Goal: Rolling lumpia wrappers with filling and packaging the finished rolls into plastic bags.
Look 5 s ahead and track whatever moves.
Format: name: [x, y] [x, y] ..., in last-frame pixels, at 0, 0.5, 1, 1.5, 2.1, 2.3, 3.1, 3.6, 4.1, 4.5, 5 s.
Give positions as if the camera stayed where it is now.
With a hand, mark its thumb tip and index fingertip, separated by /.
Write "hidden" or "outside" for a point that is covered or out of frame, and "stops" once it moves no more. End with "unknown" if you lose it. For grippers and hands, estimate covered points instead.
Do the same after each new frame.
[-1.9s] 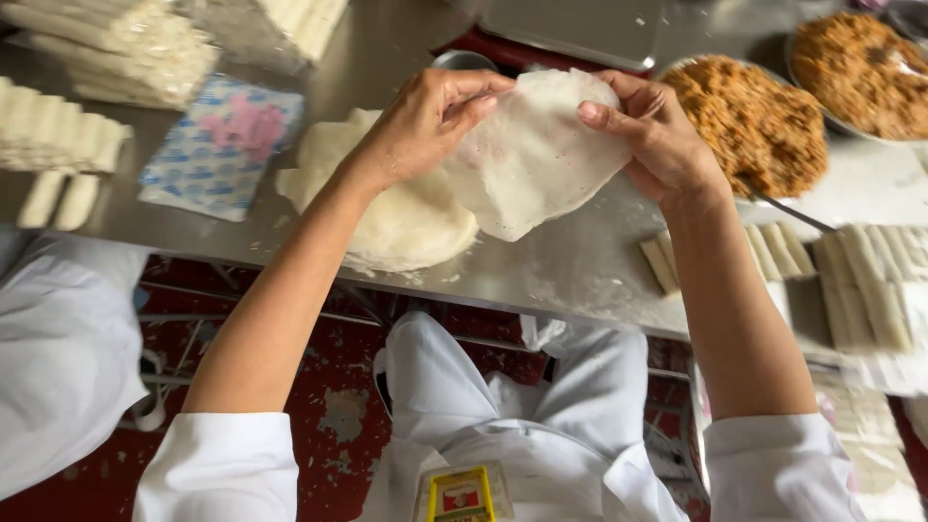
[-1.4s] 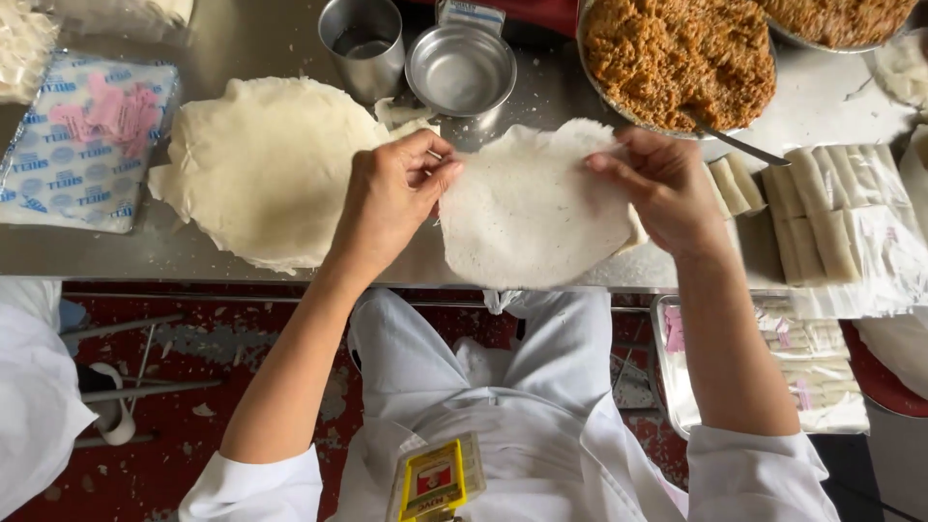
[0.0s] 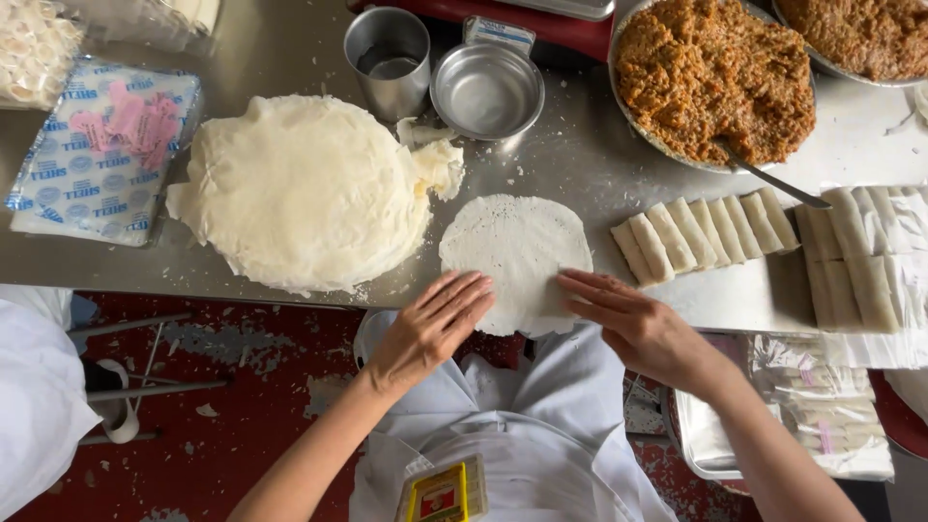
metal fork: [774, 181] [774, 181] [774, 181] [774, 181] [774, 181] [743, 167] [730, 145] [804, 82] [540, 300] [548, 296] [557, 285]
left hand: [481, 321]/[498, 294] [537, 313]/[524, 237] [506, 320]/[519, 271] [499, 317]/[518, 276] [480, 314]/[517, 290] [504, 324]/[507, 265] [501, 316]/[520, 260] [508, 325]/[519, 261] [494, 323]/[472, 247] [512, 324]/[491, 250] [510, 330]/[505, 242]
right hand: [608, 310]/[559, 291] [450, 156]/[470, 133] [516, 267]/[518, 208] [484, 255]/[491, 199] [643, 192]/[645, 155] [769, 216]/[765, 189] [760, 128]/[742, 141] [813, 106]/[819, 86] [599, 318]/[569, 310] [605, 304]/[573, 290] [603, 298]/[580, 281]

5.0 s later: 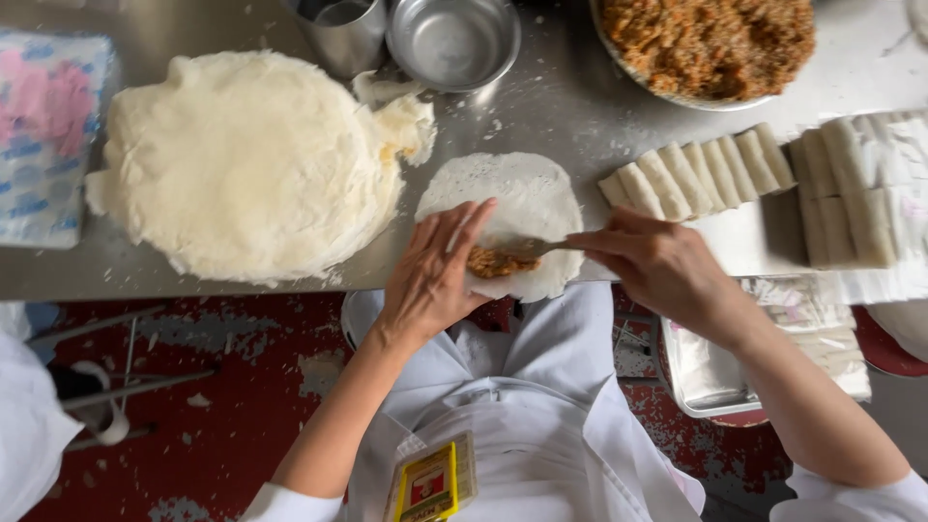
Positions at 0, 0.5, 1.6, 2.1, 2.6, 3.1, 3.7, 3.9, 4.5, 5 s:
metal fork: [548, 246] [714, 98] [735, 92] [782, 50] [754, 39] [772, 70] [582, 257] [557, 265] [553, 275] [712, 142]
left hand: [499, 296]/[487, 203] [486, 295]/[496, 204] [513, 279]/[499, 209] [496, 292]/[496, 213] [498, 288]/[495, 213] [513, 281]/[498, 218] [490, 297]/[495, 231] [495, 291]/[501, 243] [497, 287]/[493, 245] [492, 293]/[486, 285]
right hand: [598, 256]/[572, 240] [746, 115]/[733, 99] [756, 92]/[752, 90] [809, 47]/[805, 55] [788, 49]/[777, 47] [796, 95]/[796, 83] [625, 270]/[617, 266] [604, 279]/[593, 273] [595, 286]/[581, 280] [757, 176]/[748, 176]

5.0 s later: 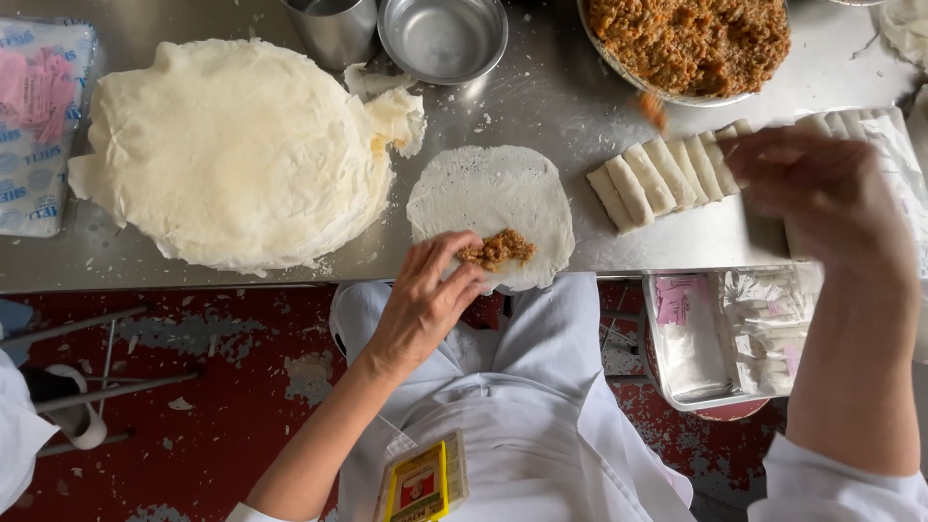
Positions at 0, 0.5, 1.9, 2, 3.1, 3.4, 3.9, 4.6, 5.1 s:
lumpia wrapper / roll: [492, 215] [513, 191] [511, 183] [512, 182] [487, 179] [485, 186] [487, 185] [488, 193] [486, 182]
metal fork: [696, 130] [723, 115] stops
left hand: [483, 281]/[477, 272] [487, 204]/[487, 173] [477, 232]/[474, 230] [480, 229]/[482, 226] [485, 247]/[509, 196] [485, 246]/[500, 195] [490, 250]/[496, 210] [496, 244]/[498, 208] [471, 217]/[484, 191]
right hand: [739, 164]/[730, 164] [582, 166]/[579, 139] [484, 220]/[469, 177] [487, 221]/[474, 171] [513, 219]/[498, 217] [496, 125]/[490, 121] [451, 114]/[453, 73] [471, 196]/[450, 148] [502, 211]/[497, 195]

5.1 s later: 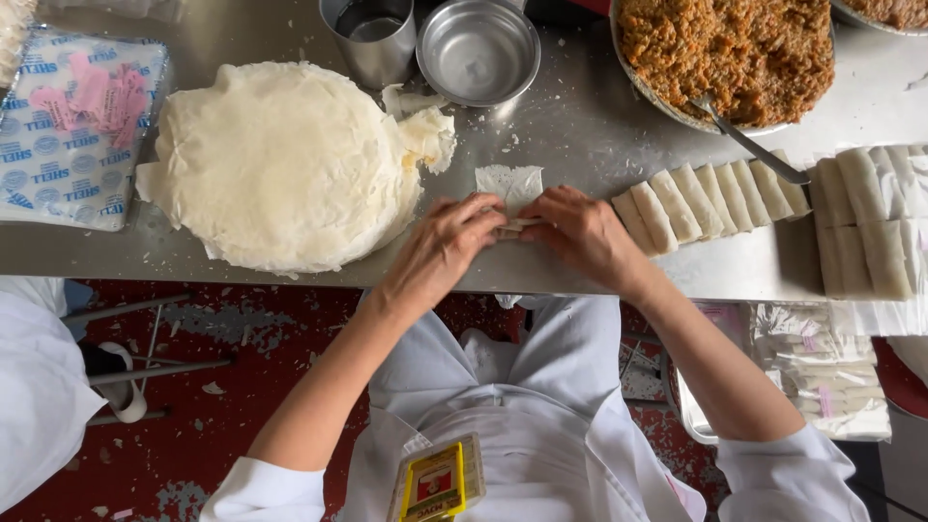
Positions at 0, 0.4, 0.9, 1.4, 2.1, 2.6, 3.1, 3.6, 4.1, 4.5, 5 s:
lumpia wrapper / roll: [509, 203] [508, 196] [523, 189] [513, 184] [514, 171] [522, 273] [519, 309] [543, 302] [579, 281] [603, 317] [702, 187]
left hand: [491, 237]/[506, 213] [492, 243]/[510, 205] [497, 203]/[505, 181] [495, 185]/[500, 183] [486, 192]/[513, 161] [515, 300]/[521, 263] [518, 321]/[525, 297] [556, 330]/[549, 292] [594, 314]/[586, 267] [633, 318]/[655, 290] [574, 305]/[585, 264]
right hand: [521, 233]/[518, 217] [538, 233]/[517, 210] [541, 192]/[528, 178] [532, 186]/[528, 175] [533, 190]/[524, 175] [536, 285]/[525, 267] [549, 332]/[553, 296] [582, 300]/[594, 287] [621, 273]/[627, 266] [635, 329]/[651, 292] [738, 190]/[741, 180]

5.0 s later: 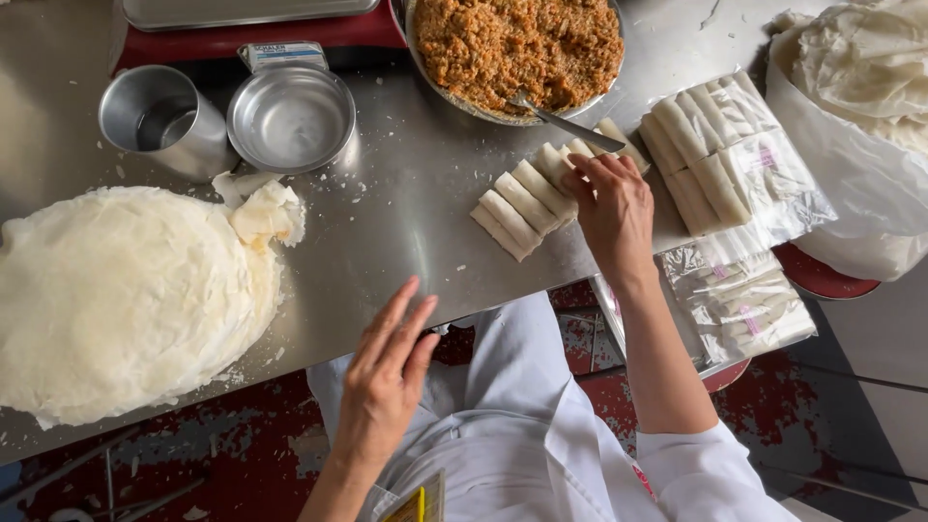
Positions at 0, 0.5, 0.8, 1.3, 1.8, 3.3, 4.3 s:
lumpia wrapper / roll: [560, 171] [544, 186] stops
clear plastic bag: hidden hidden hidden hidden hidden [674, 340] [638, 355]
left hand: [436, 338]/[430, 298] [469, 320]/[463, 283] [433, 349]/[435, 334] [541, 277]/[546, 237] [570, 242]/[586, 208] [636, 348]/[658, 340] [656, 394]/[658, 328]
right hand: [564, 176]/[566, 165] [528, 249]/[521, 231] [415, 363]/[425, 302] [475, 371]/[459, 354] [496, 359]/[481, 349] [696, 393]/[692, 380] [671, 348]/[654, 333]

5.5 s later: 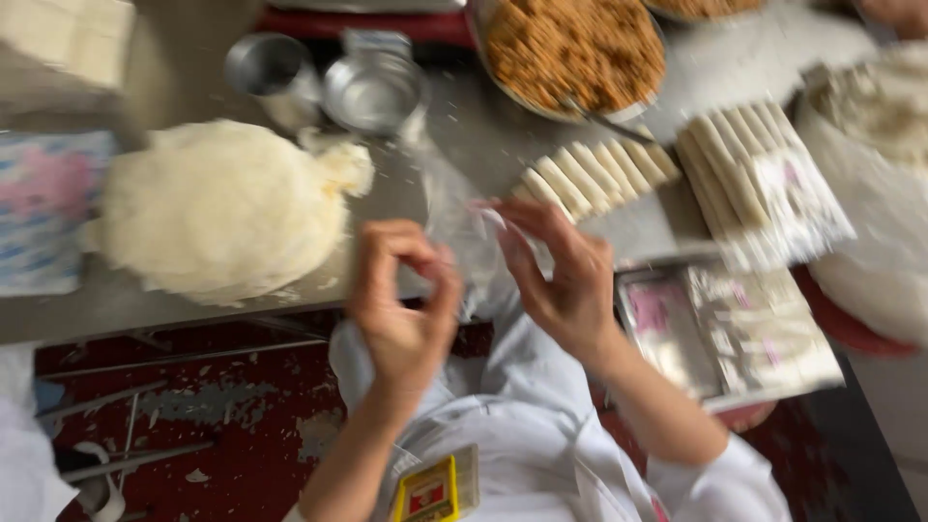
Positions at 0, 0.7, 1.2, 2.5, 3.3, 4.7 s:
clear plastic bag: [461, 218] [444, 196] [494, 246] [401, 242] stops
bunch of lumpia rolls: [542, 196] [542, 196] [542, 196] [547, 205] [563, 188] [499, 217]
left hand: [452, 254]/[453, 262] [470, 232]/[469, 209] [544, 296]/[557, 283] [538, 190]/[525, 159] [549, 172]/[550, 149] [503, 218]/[488, 190]
right hand: [499, 256]/[509, 214] [465, 270]/[442, 262] [507, 218]/[454, 167] [596, 187]/[591, 180] [577, 178]/[583, 153] [500, 221]/[501, 189]

